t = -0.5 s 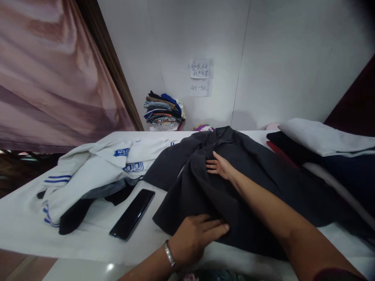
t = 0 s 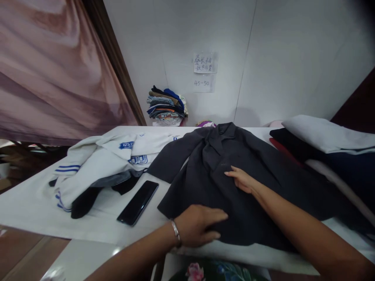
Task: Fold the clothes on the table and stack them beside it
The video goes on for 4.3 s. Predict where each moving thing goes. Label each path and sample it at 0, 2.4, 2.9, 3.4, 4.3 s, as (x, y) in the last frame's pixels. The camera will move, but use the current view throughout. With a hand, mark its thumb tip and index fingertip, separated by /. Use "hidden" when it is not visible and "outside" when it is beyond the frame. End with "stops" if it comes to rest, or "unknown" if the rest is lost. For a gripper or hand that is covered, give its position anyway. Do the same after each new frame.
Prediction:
dark gray blazer: (230, 180) (222, 169) (226, 173) (226, 175) (220, 171)
left hand: (218, 235)/(229, 216) (186, 158)/(184, 159) (190, 167)/(186, 164) (173, 155)/(171, 157) (177, 163)/(177, 169)
right hand: (225, 172)/(222, 167) (230, 189)/(225, 182) (233, 185)/(230, 180) (232, 184)/(229, 175) (218, 143)/(220, 144)

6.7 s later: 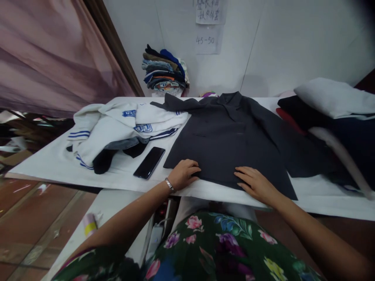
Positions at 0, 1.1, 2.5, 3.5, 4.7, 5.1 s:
left hand: (198, 178)/(200, 172) (197, 166)/(202, 164) (214, 178)/(215, 175) (223, 172)/(221, 172) (224, 180)/(228, 168) (213, 172)/(220, 170)
right hand: (240, 182)/(232, 175) (237, 181)/(228, 174) (230, 153)/(229, 153) (232, 141)/(232, 139) (234, 173)/(225, 168) (250, 185)/(230, 169)

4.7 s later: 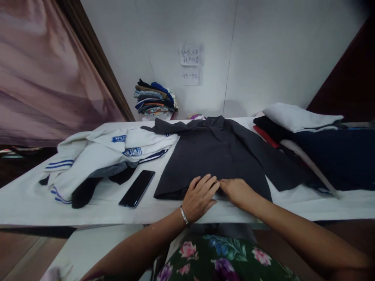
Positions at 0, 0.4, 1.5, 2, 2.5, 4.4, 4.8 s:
dark gray blazer: (214, 153) (212, 155) (213, 157) (213, 153) (211, 159) stops
left hand: (215, 198)/(218, 184) (205, 190)/(211, 188) (184, 197)/(197, 189) (159, 185)/(169, 186) (165, 179)/(169, 176) (185, 131)/(177, 133) (194, 152)/(189, 145)
right hand: (224, 189)/(216, 185) (241, 200)/(221, 185) (252, 207)/(229, 199) (258, 203)/(234, 197) (257, 217)/(236, 203) (235, 130)/(239, 127) (228, 160)/(226, 153)

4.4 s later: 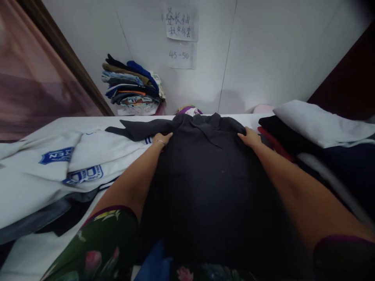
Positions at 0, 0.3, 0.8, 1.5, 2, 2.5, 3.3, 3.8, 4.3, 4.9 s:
dark gray blazer: (202, 170) (205, 176) (210, 177) (210, 177) (209, 178) (210, 182) (212, 191) (222, 192) (212, 188) (194, 179)
left hand: (172, 135)/(162, 136) (184, 168)/(177, 156) (189, 189)/(184, 173) stops
right hand: (238, 134)/(242, 130) (231, 181)/(226, 168) (247, 190)/(245, 176) (270, 188)/(270, 176) (286, 204)/(273, 185) unknown

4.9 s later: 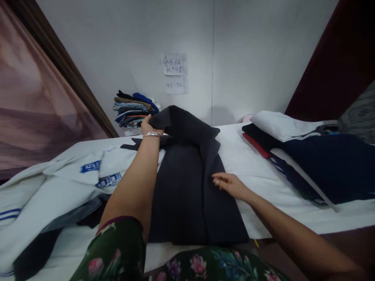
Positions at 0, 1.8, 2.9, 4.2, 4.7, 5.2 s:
dark gray blazer: (193, 178) (194, 174) (192, 167) (189, 176) (193, 179) (184, 181)
left hand: (151, 114)/(153, 114) (203, 186)/(203, 181) (213, 184)/(206, 172) (225, 197)/(217, 190) (244, 213)/(224, 201) (206, 201)/(210, 196)
right hand: (212, 189)/(208, 184) (211, 132)/(210, 134) (206, 139)/(208, 134) (223, 168)/(224, 163) (223, 185)/(222, 190) (222, 171)/(218, 175)

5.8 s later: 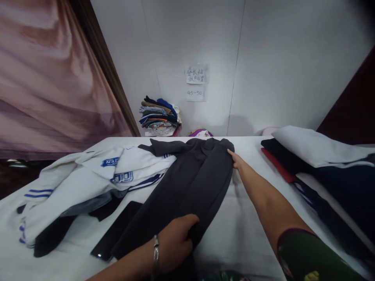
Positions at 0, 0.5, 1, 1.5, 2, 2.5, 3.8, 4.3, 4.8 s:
dark gray blazer: (190, 186) (208, 179) (225, 208) (226, 204) (227, 192) (229, 188) (212, 187) (220, 204) (218, 203)
left hand: (185, 243)/(201, 231) (181, 230)/(198, 225) outside outside/(181, 274) (167, 251)/(178, 244) (168, 222)/(174, 221) (143, 205)/(150, 203) (145, 233)/(158, 231) (144, 237)/(157, 232)
right hand: (226, 150)/(223, 153) (254, 158)/(256, 155) unknown

